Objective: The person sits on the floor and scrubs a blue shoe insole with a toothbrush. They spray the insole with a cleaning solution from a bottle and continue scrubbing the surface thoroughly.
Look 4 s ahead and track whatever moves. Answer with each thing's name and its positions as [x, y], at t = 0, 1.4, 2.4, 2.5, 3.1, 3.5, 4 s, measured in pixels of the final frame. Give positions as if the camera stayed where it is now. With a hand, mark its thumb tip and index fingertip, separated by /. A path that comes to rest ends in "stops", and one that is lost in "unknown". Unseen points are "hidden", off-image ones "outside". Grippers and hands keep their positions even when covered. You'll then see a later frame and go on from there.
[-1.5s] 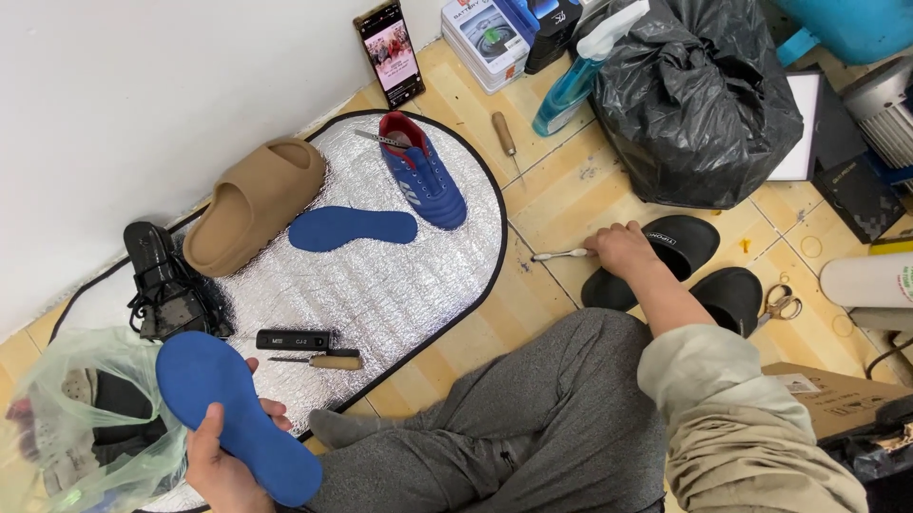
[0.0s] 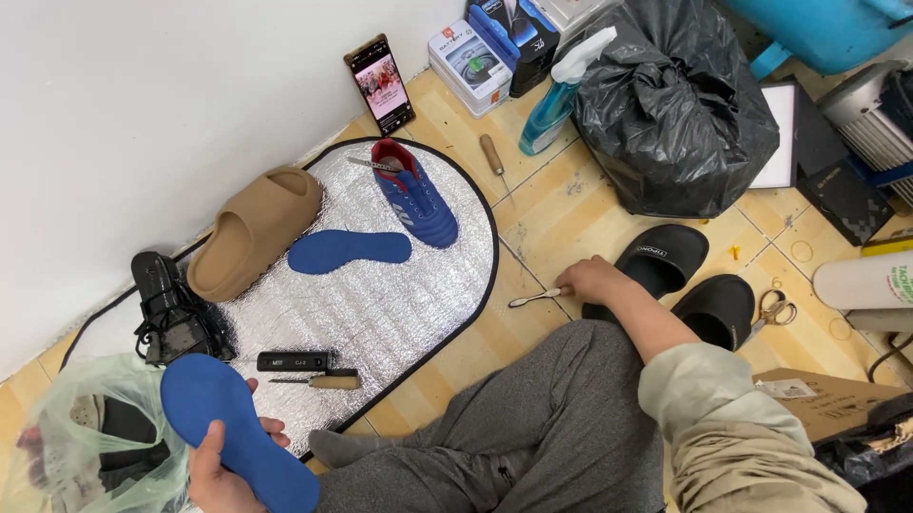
blue shoe insole: [237, 435] [241, 436] [257, 416] [326, 383] [482, 394] [468, 407] [425, 418]
white and blue toothbrush: [553, 294] [575, 240] [594, 235] [603, 240] [601, 237] [598, 240] [566, 256]
left hand: [216, 430]/[227, 394] [218, 428]/[236, 391] [274, 403]/[269, 391] [355, 370]/[332, 337] [498, 386]/[497, 355] [487, 397]/[484, 366] [394, 398]/[450, 380]
right hand: [570, 294]/[570, 296] [583, 254]/[586, 258] [600, 235]/[588, 241] [612, 236]/[597, 244] [601, 242]/[604, 248] [599, 251]/[598, 261] [576, 271]/[566, 283]

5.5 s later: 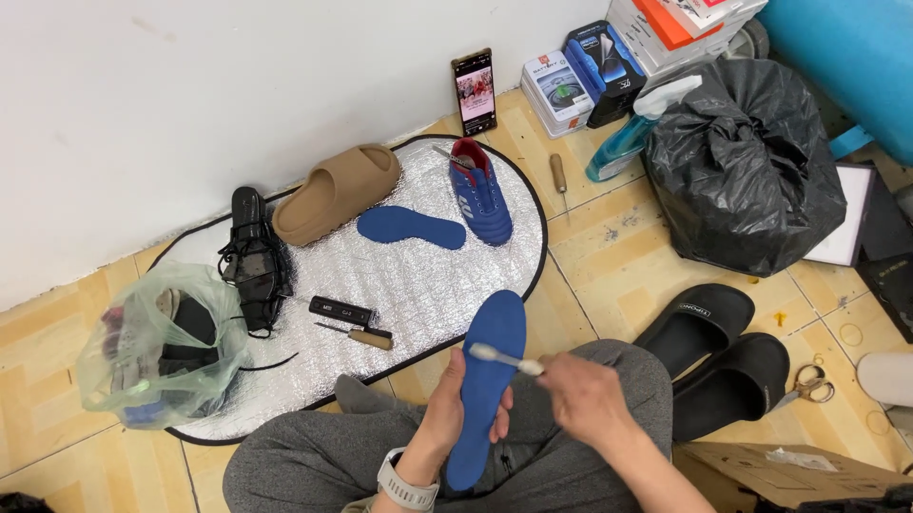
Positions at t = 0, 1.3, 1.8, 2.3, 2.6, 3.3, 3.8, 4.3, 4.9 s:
blue shoe insole: [484, 389] [462, 405] [474, 402] [467, 401] [473, 404] [477, 390] [467, 393] [465, 396] [463, 401]
white and blue toothbrush: [528, 366] [565, 317] [524, 362] [556, 317] [551, 310] [541, 320] [499, 333] [500, 352] [494, 377]
left hand: [451, 348]/[507, 376] [432, 354]/[488, 372] [430, 352]/[496, 388] [433, 356]/[490, 377] [444, 362]/[493, 396] [439, 370]/[503, 367] [408, 351]/[491, 348] [421, 361]/[491, 368] [420, 361]/[490, 386]
right hand: [548, 369]/[542, 371] [581, 317]/[580, 309] [550, 358]/[543, 360] [573, 324]/[569, 322] [570, 326]/[568, 315] [552, 339]/[526, 330] [518, 350]/[513, 333] [520, 367]/[515, 357] [516, 388]/[505, 375]

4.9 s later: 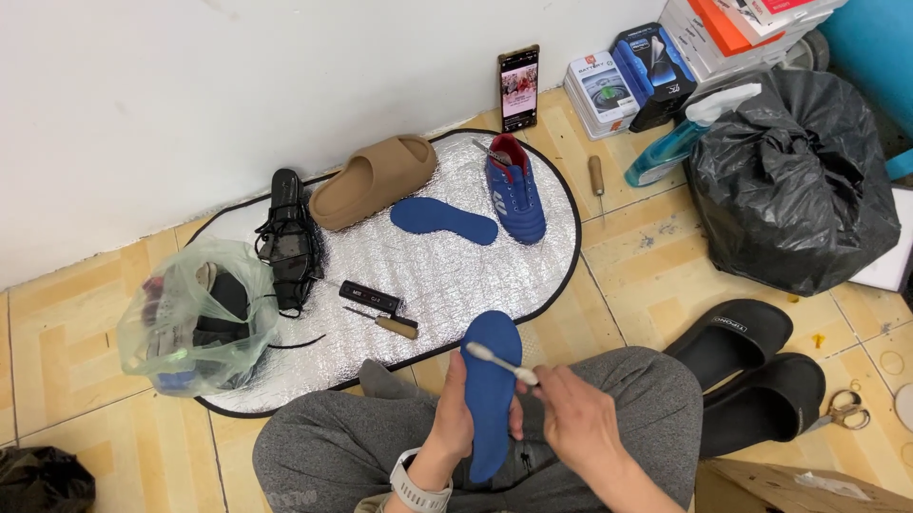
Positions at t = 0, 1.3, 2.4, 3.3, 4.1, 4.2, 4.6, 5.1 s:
blue shoe insole: [491, 395] [476, 417] [478, 408] [494, 413] [468, 420] [460, 418] [471, 419] [489, 418]
white and blue toothbrush: [522, 373] [539, 403] [560, 320] [542, 277] [565, 349] [582, 323] [571, 303] [575, 323]
left hand: [450, 351]/[518, 382] [456, 334]/[509, 387] [437, 341]/[511, 369] [481, 383]/[531, 341] [458, 406]/[512, 366] [449, 405]/[505, 357] [460, 408]/[510, 358] [487, 407]/[525, 361]
right hand: [544, 386]/[534, 372] [579, 385]/[557, 383] [581, 342]/[578, 329] [527, 306]/[510, 293] [574, 341]/[577, 337] [598, 317]/[594, 316] [591, 317]/[592, 309] [588, 342]/[556, 338]

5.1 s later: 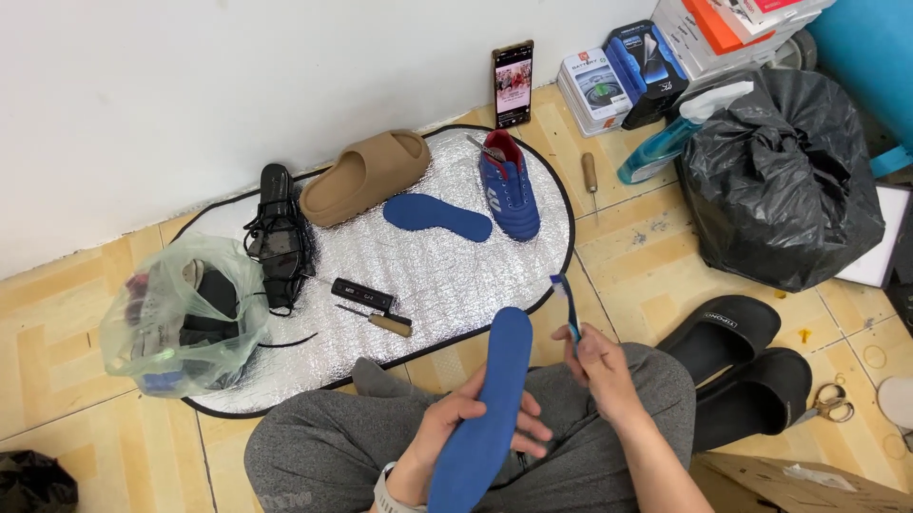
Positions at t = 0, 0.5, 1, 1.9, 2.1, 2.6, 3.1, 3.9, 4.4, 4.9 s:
blue shoe insole: [488, 413] [467, 365] [455, 373] [452, 303] [458, 285] [471, 348] [469, 360] [471, 365] [463, 327] [454, 320]
white and blue toothbrush: [572, 319] [517, 354] [505, 362] [510, 306] stops
blue spray bottle with white nozzle: [669, 141] [669, 141] [669, 141] [695, 105] [668, 148] [566, 397] [559, 416] [559, 381] [558, 415] [657, 244]
left hand: [486, 403]/[523, 357] [439, 338]/[497, 374] [442, 335]/[491, 372] [458, 338]/[477, 309] [413, 258]/[468, 241] [439, 322]/[483, 326] [444, 330]/[492, 336] [447, 341]/[499, 327] [440, 303]/[486, 294] [426, 298]/[472, 281]
right hand: [586, 338]/[553, 334] [529, 372]/[508, 366] [525, 366]/[523, 355] [710, 105]/[741, 77] [657, 177]/[662, 116] [543, 383]/[506, 349] [534, 391]/[507, 355] [532, 373]/[507, 350] [546, 421]/[517, 385] [646, 233]/[664, 193]

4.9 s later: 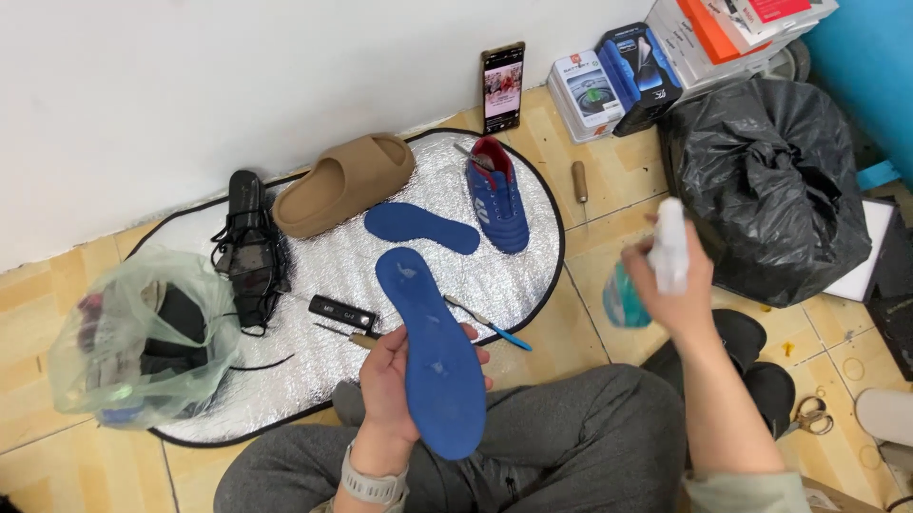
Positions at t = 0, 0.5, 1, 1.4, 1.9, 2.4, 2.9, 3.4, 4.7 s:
blue shoe insole: [434, 353] [397, 319] [404, 331] [413, 382] [404, 446] [402, 456] [412, 458] [416, 461] [419, 449]
white and blue toothbrush: [488, 323] [488, 323] [488, 323] [497, 316] [489, 337] [498, 364] [503, 363] [506, 377] [488, 446]
blue spray bottle with white nozzle: [645, 276] [657, 131] [659, 139] stops
left hand: [403, 330]/[452, 310] [371, 321]/[412, 301] [370, 318]/[411, 290] [378, 360]/[433, 343] [388, 408]/[444, 393] [389, 422]/[449, 401] [401, 429]/[449, 389] [406, 438]/[458, 381] [416, 419]/[465, 368]
right hand: [632, 257]/[650, 216] [654, 116]/[683, 87] [597, 230]/[598, 218] [510, 334]/[512, 330] [536, 349]/[534, 334] [534, 371]/[535, 359] [545, 364]/[542, 360] [547, 371]/[548, 384] [537, 428]/[530, 425]

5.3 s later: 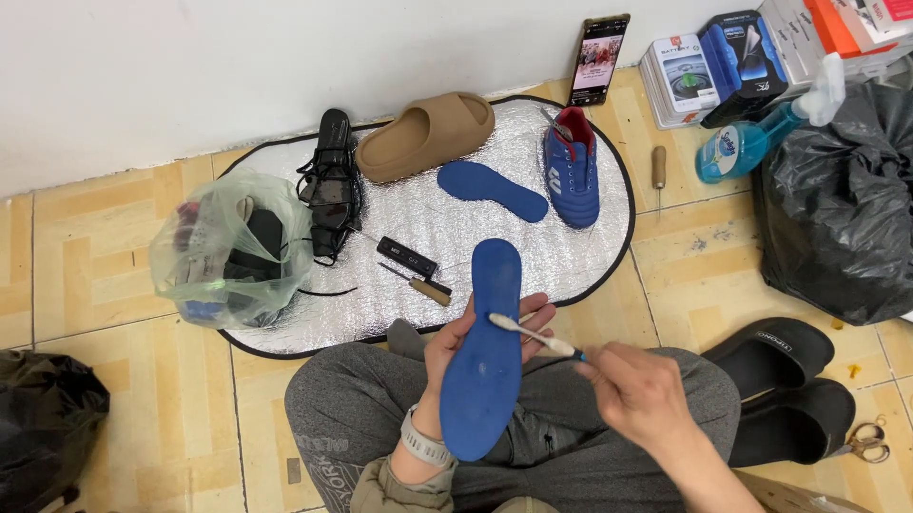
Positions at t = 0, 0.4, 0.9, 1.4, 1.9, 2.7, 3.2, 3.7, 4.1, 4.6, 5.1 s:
blue shoe insole: [485, 351] [491, 349] [488, 350] [485, 344] [474, 341] [471, 337] [502, 357] [465, 324] [461, 332] [489, 357] [486, 366]
white and blue toothbrush: [553, 343] [535, 388] [535, 377] [513, 438] [547, 382] [545, 418] [550, 366] [523, 430] [511, 399] [510, 334] [496, 336]
left hand: [481, 321]/[513, 278] [482, 318]/[525, 284] [477, 319]/[534, 297] [471, 314]/[524, 295] [457, 313]/[505, 287] [451, 305]/[496, 275] [482, 316]/[547, 313] [449, 321]/[446, 262] [448, 328]/[446, 272] [476, 344]/[472, 286] [468, 344]/[485, 295]
right hand: [585, 359]/[586, 363] [571, 407]/[565, 401] [571, 399]/[565, 390] [546, 452]/[543, 443] [586, 386]/[578, 385] [577, 424]/[573, 420] [580, 389]/[574, 388] [550, 470]/[544, 460] [538, 436]/[540, 421] [540, 366]/[539, 356] [527, 368]/[531, 368]

